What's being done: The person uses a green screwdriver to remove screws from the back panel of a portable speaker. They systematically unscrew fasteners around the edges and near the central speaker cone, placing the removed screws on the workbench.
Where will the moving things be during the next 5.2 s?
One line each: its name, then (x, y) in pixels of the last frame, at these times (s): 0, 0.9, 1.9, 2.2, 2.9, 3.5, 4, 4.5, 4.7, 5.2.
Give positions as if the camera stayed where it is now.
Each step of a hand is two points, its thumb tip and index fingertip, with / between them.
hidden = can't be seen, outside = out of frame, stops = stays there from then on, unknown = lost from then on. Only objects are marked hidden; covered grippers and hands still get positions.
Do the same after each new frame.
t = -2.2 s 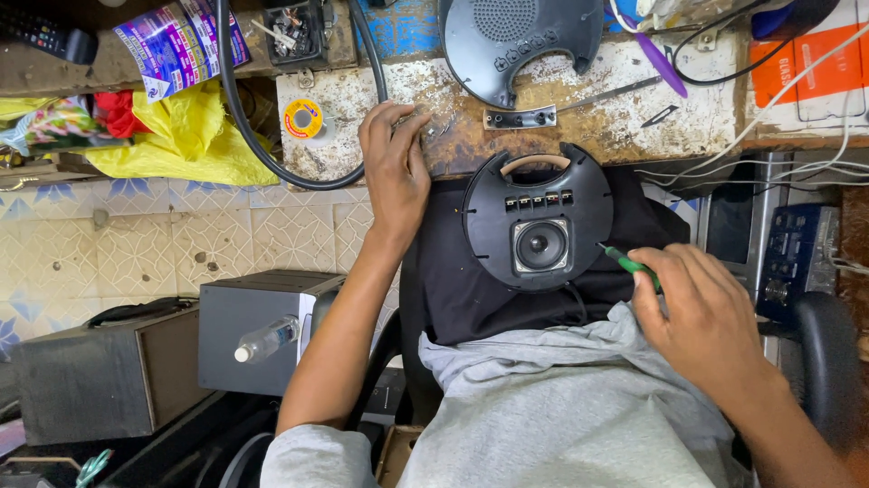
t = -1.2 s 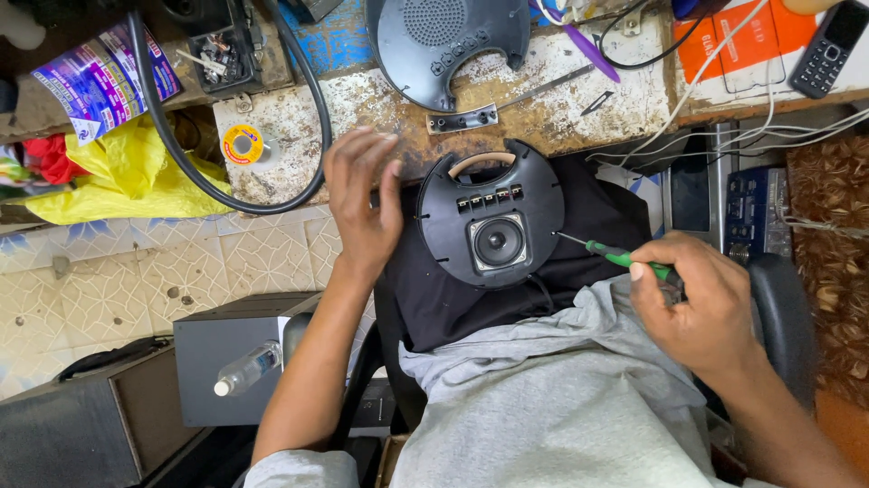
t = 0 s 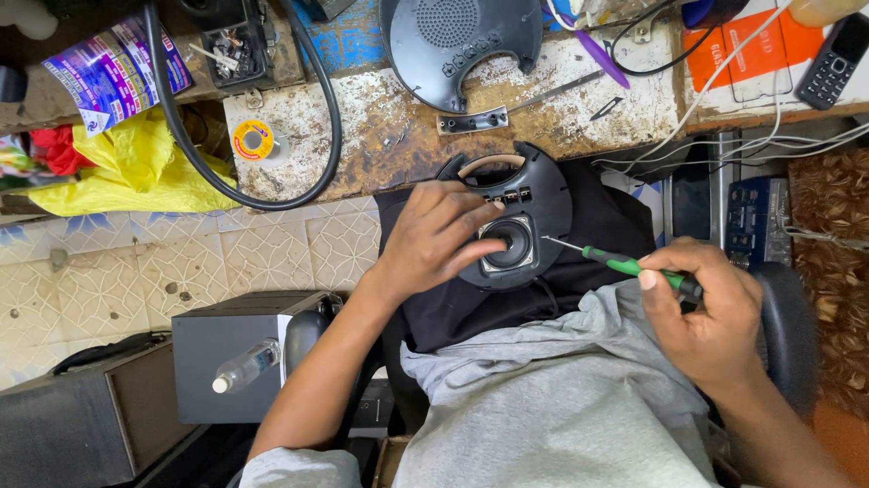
green screwdriver: (622, 264) (593, 219) (545, 228) (532, 219) (521, 220) (513, 221) (523, 223) (551, 239) (571, 242) (541, 235)
left hand: (505, 248)/(496, 208) (383, 152)/(382, 130) (421, 164)/(420, 141) (457, 182)/(445, 158) stops
right hand: (648, 272)/(649, 262) (609, 229)/(616, 224) (543, 246)/(537, 239) (538, 245)/(537, 235) (548, 253)/(525, 247) (525, 250)/(522, 227) (524, 257)/(535, 233) (556, 247)/(553, 234) (577, 249)/(573, 234) (550, 245)/(545, 234)

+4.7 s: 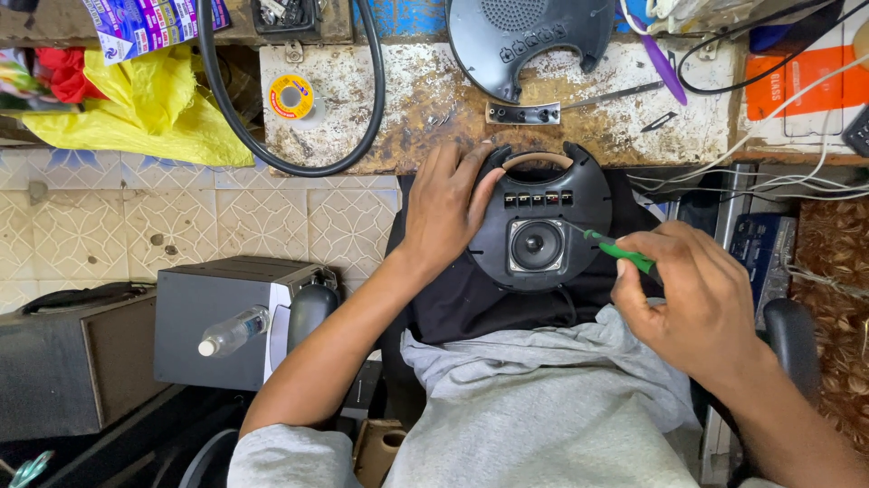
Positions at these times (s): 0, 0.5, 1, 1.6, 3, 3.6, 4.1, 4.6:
green screwdriver: (622, 252) (588, 240) (593, 241) (573, 234) (598, 243) (619, 248) (618, 260) (585, 234)
small metal screw: hidden hidden hidden hidden (565, 216) (566, 217) (547, 222) (516, 202)
left hand: (498, 173)/(488, 143) (498, 173)/(489, 144) (499, 173)/(489, 147) (499, 173)/(490, 149) (499, 173)/(489, 144) (522, 201)/(527, 168) (543, 233)/(548, 199) (523, 203)/(530, 182)
right hand: (626, 260)/(626, 244) (595, 252)/(594, 240) (597, 247)/(596, 237) (577, 260)/(579, 251) (601, 253)/(605, 245) (619, 256)/(629, 247) (622, 271)/(634, 262) (597, 235)/(604, 238)

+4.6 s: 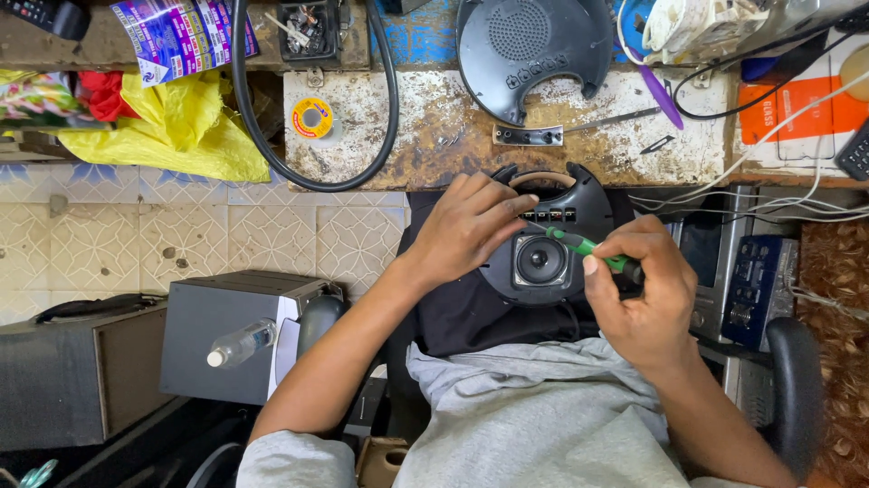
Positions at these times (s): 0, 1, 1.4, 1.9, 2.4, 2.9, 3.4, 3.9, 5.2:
green screwdriver: (587, 248) (527, 247) (520, 252) (514, 248) (525, 251) (519, 247) (529, 256) (550, 254) (525, 283)
left hand: (528, 219)/(535, 200) (454, 151)/(449, 140) (507, 196)/(497, 173) (499, 193)/(495, 173) (441, 157)/(456, 145) (454, 163)/(468, 152) (456, 165)/(468, 150) (460, 166)/(474, 151) (448, 153)/(447, 145)
right hand: (598, 249)/(604, 252) (528, 269)/(531, 264) (532, 280)/(520, 267) (522, 278)/(512, 255) (515, 280)/(528, 248) (531, 274)/(528, 249) (527, 275)/(538, 257) (559, 264)/(555, 252) (534, 281)/(527, 277)

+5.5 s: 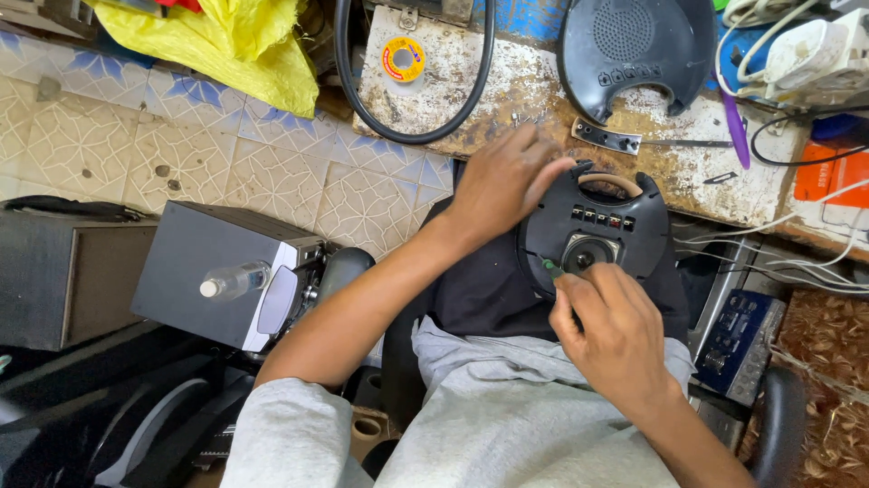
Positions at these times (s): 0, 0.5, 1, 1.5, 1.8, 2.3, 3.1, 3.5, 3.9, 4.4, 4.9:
green screwdriver: (557, 272) (543, 271) (534, 279) (527, 263) (538, 275) (533, 266) (563, 280) (557, 284) (547, 273) stops
left hand: (569, 165)/(552, 153) (578, 189)/(546, 174) (578, 188)/(549, 172) (577, 187)/(550, 169) (578, 187)/(547, 173) (578, 188)/(547, 172) (578, 187)/(548, 171) (573, 181)/(548, 170) stops
right hand: (566, 285)/(561, 283) (541, 294)/(539, 282) (563, 298)/(523, 283) (529, 298)/(533, 277) (534, 302)/(524, 268) (534, 296)/(537, 278) (571, 289)/(571, 282) (567, 295)/(569, 292) (551, 292)/(552, 286) (551, 294)/(553, 290) (559, 298)/(548, 292)

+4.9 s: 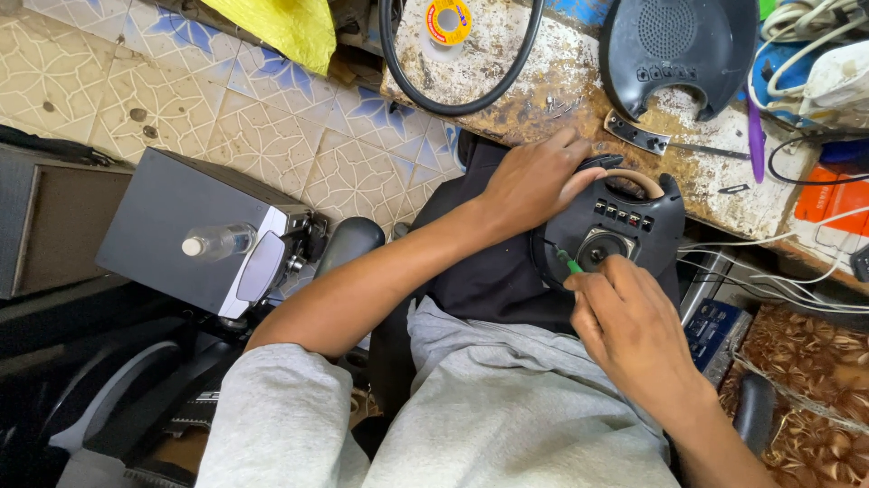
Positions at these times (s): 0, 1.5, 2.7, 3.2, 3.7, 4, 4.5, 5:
green screwdriver: (573, 267) (573, 264) (563, 263) (567, 260) (581, 279) (607, 289) (688, 254) (679, 286)
small metal screw: hidden hidden hidden hidden (547, 242) (558, 242) (636, 195) hidden
left hand: (605, 175)/(578, 164) (600, 174)/(587, 160) (599, 175)/(587, 159) (600, 175)/(588, 158) (601, 174)/(585, 162) (605, 174)/(580, 163) (616, 206)/(636, 185) (581, 138)/(583, 130)
right hand: (585, 292)/(576, 285) (581, 280)/(576, 269) (562, 289)/(564, 274) (570, 278)/(568, 263) (586, 289)/(582, 286) (614, 301)/(621, 298) (701, 271)/(708, 271) (690, 298)/(698, 295)

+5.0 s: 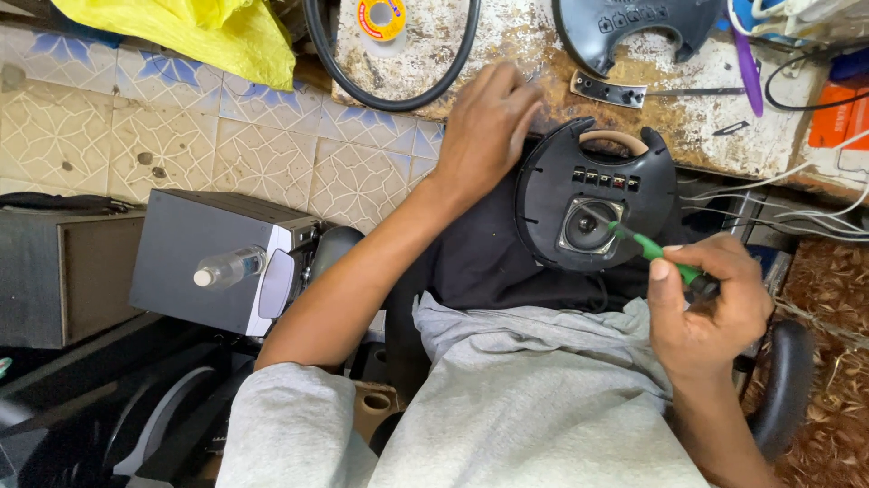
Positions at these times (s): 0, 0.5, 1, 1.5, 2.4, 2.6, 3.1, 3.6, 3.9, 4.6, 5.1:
green screwdriver: (653, 251) (606, 305) (571, 288) (553, 275) (550, 270) (547, 271) (559, 275) (558, 275) (561, 278) (565, 281) (587, 314)
left hand: (540, 108)/(540, 100) (528, 94)/(531, 69) (583, 155)/(577, 119) stops
right hand: (664, 262)/(676, 257) (612, 311)/(616, 306) (571, 305)/(562, 301) (552, 303)/(549, 293) (554, 308)/(547, 282) (550, 316)/(544, 298) (553, 316)/(560, 296) (556, 310)/(546, 283) (559, 312)/(551, 284) (553, 309)/(564, 294) (593, 331)/(597, 335)

